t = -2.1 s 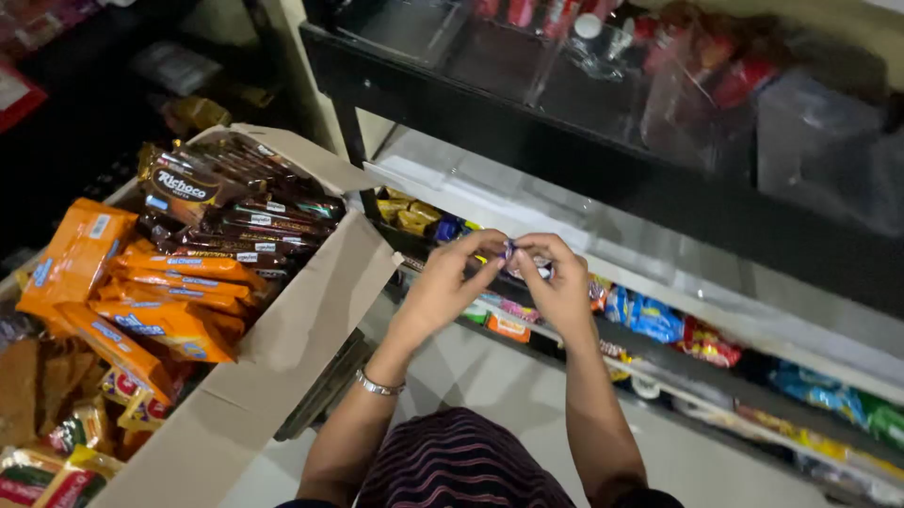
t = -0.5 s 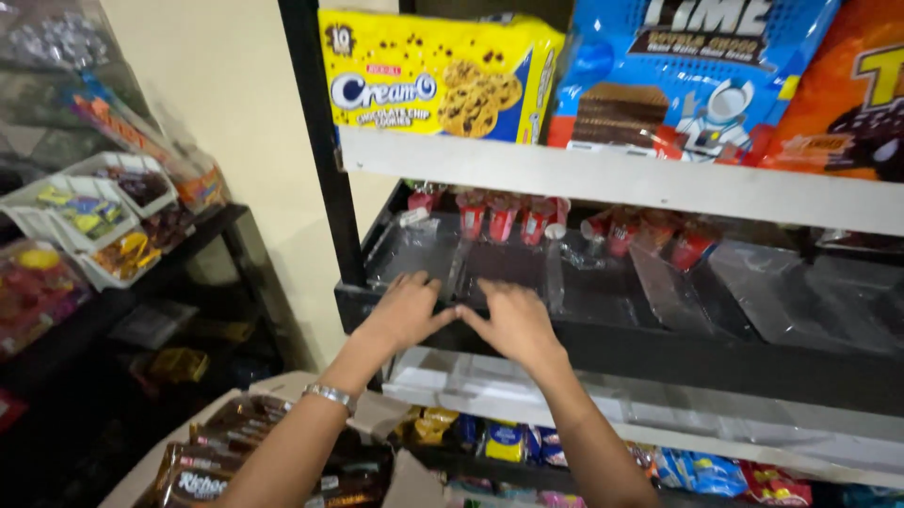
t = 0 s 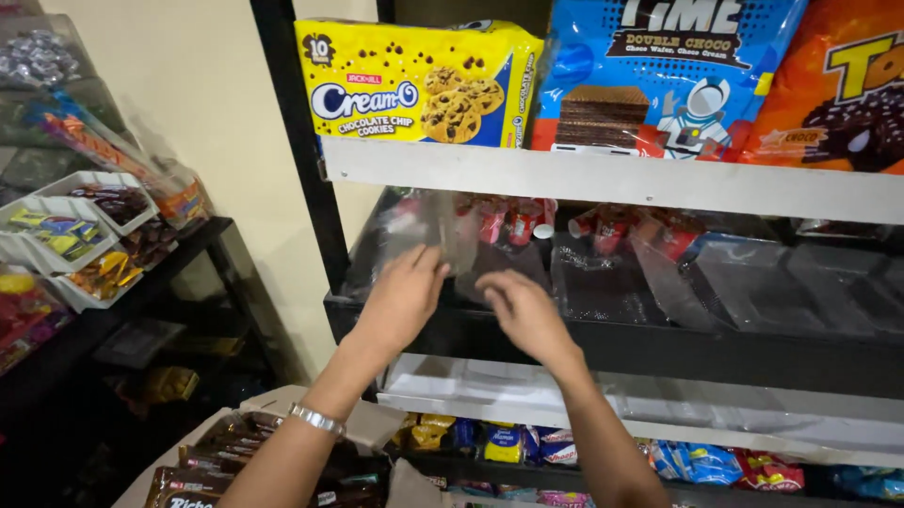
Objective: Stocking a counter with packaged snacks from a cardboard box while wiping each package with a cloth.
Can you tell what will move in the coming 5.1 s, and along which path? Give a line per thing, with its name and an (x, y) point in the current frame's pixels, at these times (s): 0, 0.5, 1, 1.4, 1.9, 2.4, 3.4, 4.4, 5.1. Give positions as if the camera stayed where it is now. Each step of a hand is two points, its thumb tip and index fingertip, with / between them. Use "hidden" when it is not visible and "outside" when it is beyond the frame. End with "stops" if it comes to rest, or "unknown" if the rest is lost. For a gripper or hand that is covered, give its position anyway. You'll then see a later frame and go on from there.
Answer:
clear plastic tray: (417, 237) (391, 307) (383, 335) (224, 474) hidden hidden hidden hidden hidden
clear plastic tray: (506, 268) (525, 299) (519, 321) (378, 392) outside hidden outside outside outside
left hand: (446, 274)/(442, 260) (484, 374)/(481, 327) (460, 407)/(470, 386) outside/(362, 503) outside unknown
right hand: (488, 296)/(481, 284) (504, 356)/(501, 331) (503, 400)/(501, 378) (414, 501)/(393, 474) outside outside outside outside outside

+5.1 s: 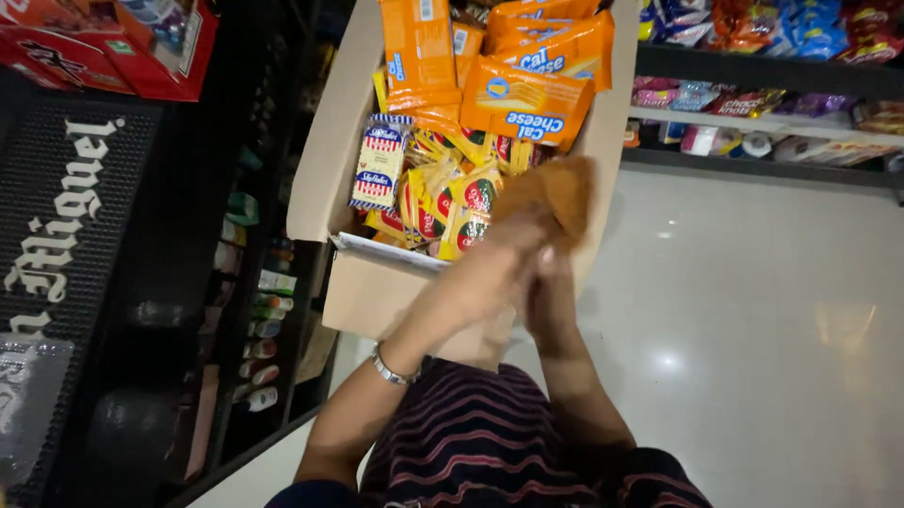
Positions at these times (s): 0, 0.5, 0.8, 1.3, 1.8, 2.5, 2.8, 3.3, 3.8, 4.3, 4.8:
orange-brown cloth: (551, 202) (591, 236) (549, 259) (281, 355) (212, 399) (160, 419) (155, 329) outside outside outside outside
yellow Rebisco cracker pack: hidden (448, 206) (469, 204) (337, 351) (241, 402) (215, 448) (78, 479) (56, 492) outside outside outside
left hand: (521, 255)/(530, 238) (468, 235)/(452, 193) (468, 235)/(451, 204) (326, 344)/(323, 313) (206, 501)/(174, 467) outside/(126, 493) outside/(33, 494) outside outside outside outside
right hand: (547, 247)/(530, 215) (598, 245)/(586, 211) (544, 278)/(552, 223) (331, 366)/(291, 330) (251, 390)/(229, 374) (222, 421)/(177, 385) (221, 354)/(200, 336) outside outside outside outside

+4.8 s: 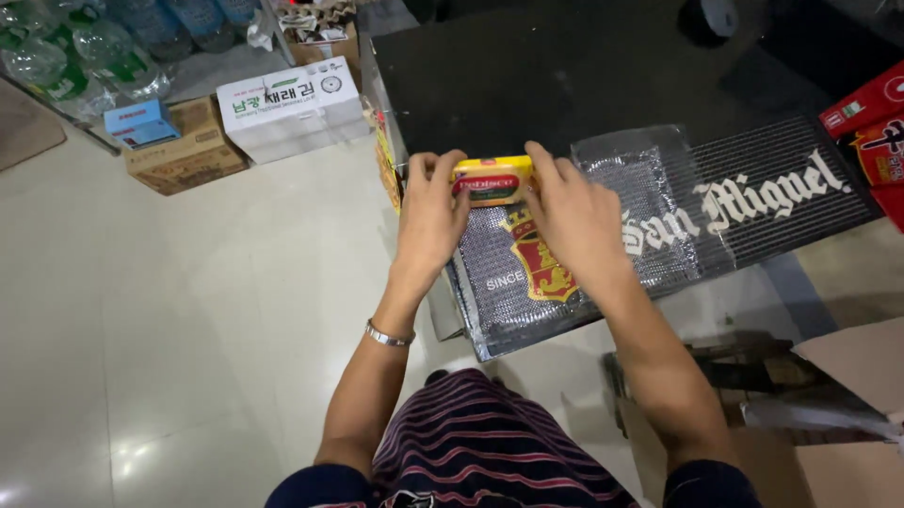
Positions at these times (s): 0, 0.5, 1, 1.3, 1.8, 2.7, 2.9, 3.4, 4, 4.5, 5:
orange-brown cloth: (551, 234) (524, 218) (547, 245) (671, 307) (821, 438) outside outside outside (628, 389) (434, 377) (534, 327)
yellow Rebisco cracker pack: (490, 181) (491, 171) (512, 170) stops
yellow Rebisco cracker pack: hidden hidden hidden hidden hidden hidden hidden outside (574, 403) (404, 329) (476, 344)
left hand: (464, 188)/(457, 152) (467, 183)/(457, 159) (485, 210)/(470, 173) (686, 451)/(686, 331) outside/(889, 447) outside outside outside (593, 422)/(607, 384) (385, 391)/(399, 290) (463, 348)/(459, 308)
right hand: (526, 191)/(533, 150) (523, 240)/(513, 201) (569, 225)/(585, 179) (665, 388)/(683, 322) (826, 482)/(807, 416) outside outside outside (624, 418)/(650, 347) (403, 437)/(443, 354) (526, 357)/(540, 300)

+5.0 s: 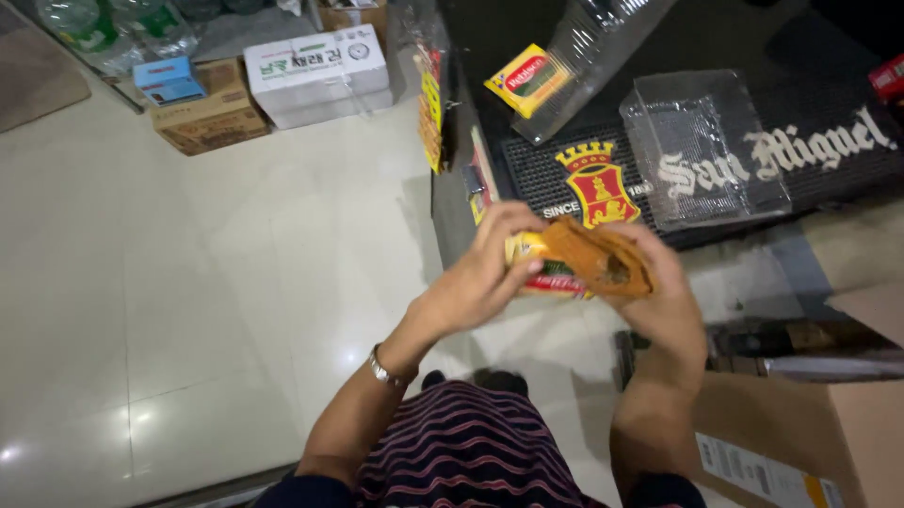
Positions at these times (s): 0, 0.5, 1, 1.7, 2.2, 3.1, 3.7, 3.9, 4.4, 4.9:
clear plastic tray: (586, 59) (586, 59) (610, 100) (669, 167) (707, 174) (693, 205) (739, 177) stops
orange-brown cloth: (596, 258) (700, 209) (761, 189) (726, 206) (716, 235) (732, 305) (666, 177) (649, 185) (620, 194) (662, 162)
yellow Rebisco cracker pack: (527, 79) (527, 79) (563, 128) (580, 159) (592, 162) (601, 127) (597, 138) (605, 130) (726, 145) (726, 145)
yellow Rebisco cracker pack: (544, 268) (643, 241) (671, 227) (646, 229) (634, 243) (670, 329) (613, 209) (603, 217) (601, 231) (609, 201)
left hand: (538, 264)/(537, 225) (595, 156)/(540, 63) (585, 189)/(567, 111) (565, 170)/(544, 126) (567, 187)/(548, 153) (562, 142)/(557, 109) (551, 139)/(540, 120) (544, 145)/(534, 110) (586, 231)/(592, 182) (577, 208)/(574, 197)
right hand: (586, 288)/(603, 232) (720, 235)/(688, 178) (767, 198)/(738, 152) (742, 224)/(706, 170) (732, 252)/(704, 192) (741, 325)/(710, 275) (646, 201)/(651, 170) (635, 207)/(631, 178) (618, 222)/(606, 179) (637, 195)/(652, 140)

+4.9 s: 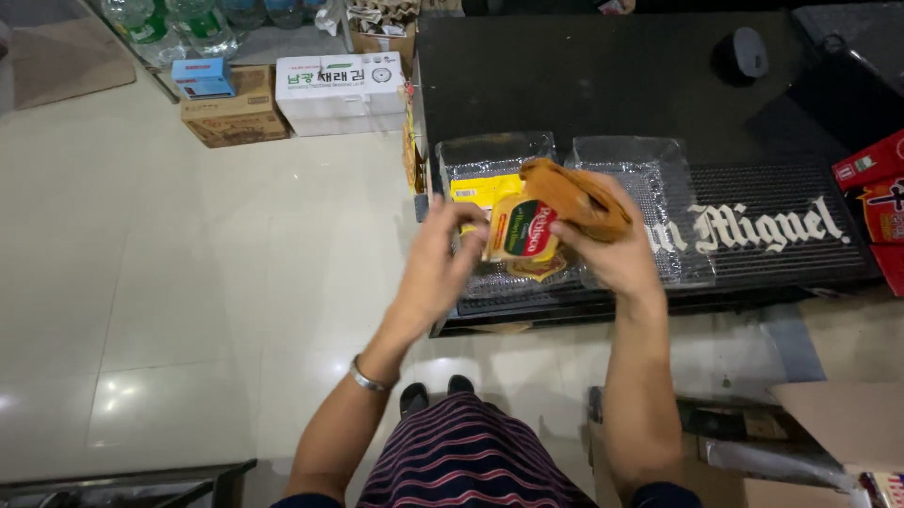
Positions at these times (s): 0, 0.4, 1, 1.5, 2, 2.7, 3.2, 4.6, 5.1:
orange-brown cloth: (576, 198) (521, 257) (501, 289) (501, 299) (502, 299) (509, 271) (517, 255) (808, 468) outside
yellow Rebisco cracker pack: (483, 193) (508, 191) (509, 169) (495, 170) (508, 170) (503, 169) (508, 171) (605, 180) hidden
yellow Rebisco cracker pack: (525, 229) hidden hidden hidden hidden (505, 295) (505, 289) (568, 275) (568, 275)
left hand: (482, 230)/(478, 219) (494, 207)/(499, 178) (495, 183)/(497, 169) (485, 180)/(483, 140) (495, 171)/(492, 148) (491, 177)/(484, 134) (487, 178)/(488, 138) outside/(848, 471) outside
right hand: (550, 226)/(571, 176) (566, 267)/(502, 230) (519, 322)/(485, 264) (521, 322)/(489, 275) (522, 322)/(491, 277) (524, 284)/(517, 250) (534, 268)/(525, 248) outside/(780, 444) outside

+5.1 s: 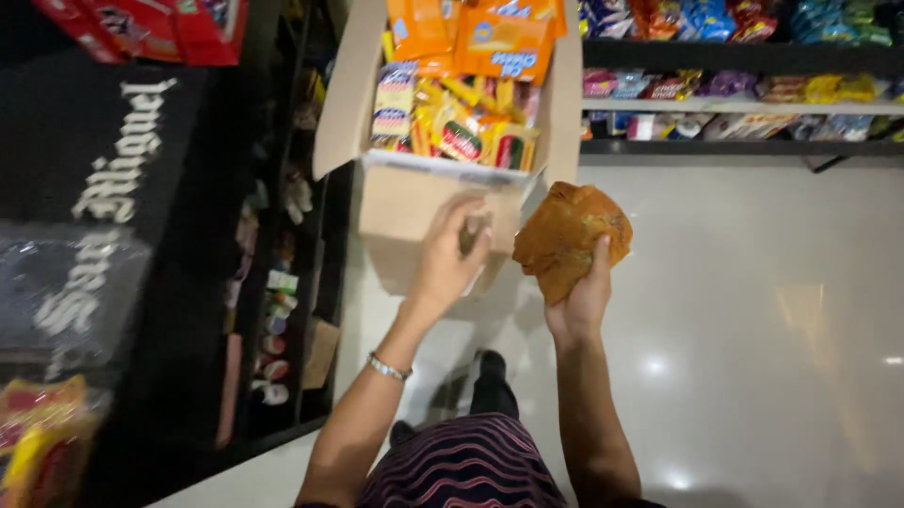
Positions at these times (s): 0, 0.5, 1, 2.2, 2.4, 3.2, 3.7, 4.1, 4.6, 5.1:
orange-brown cloth: (571, 237) (579, 160) (617, 143) (699, 212) (692, 211) (557, 205) (407, 262) (295, 300) outside outside
yellow Rebisco cracker pack: (510, 148) (495, 166) (496, 158) (672, 213) (679, 186) (554, 125) (362, 232) (250, 380) outside outside
left hand: (491, 233)/(484, 201) (475, 163)/(476, 137) (491, 160)/(460, 155) (656, 231)/(655, 205) (669, 198)/(674, 165) (556, 174)/(526, 122) (365, 265)/(372, 229) (290, 387)/(228, 357) outside outside
right hand: (607, 240)/(579, 213) (626, 162)/(598, 136) (595, 173)/(586, 153) (678, 238)/(646, 219) (670, 238)/(669, 196) (556, 251)/(545, 211) (410, 307)/(396, 251) (300, 293)/(266, 244) outside outside

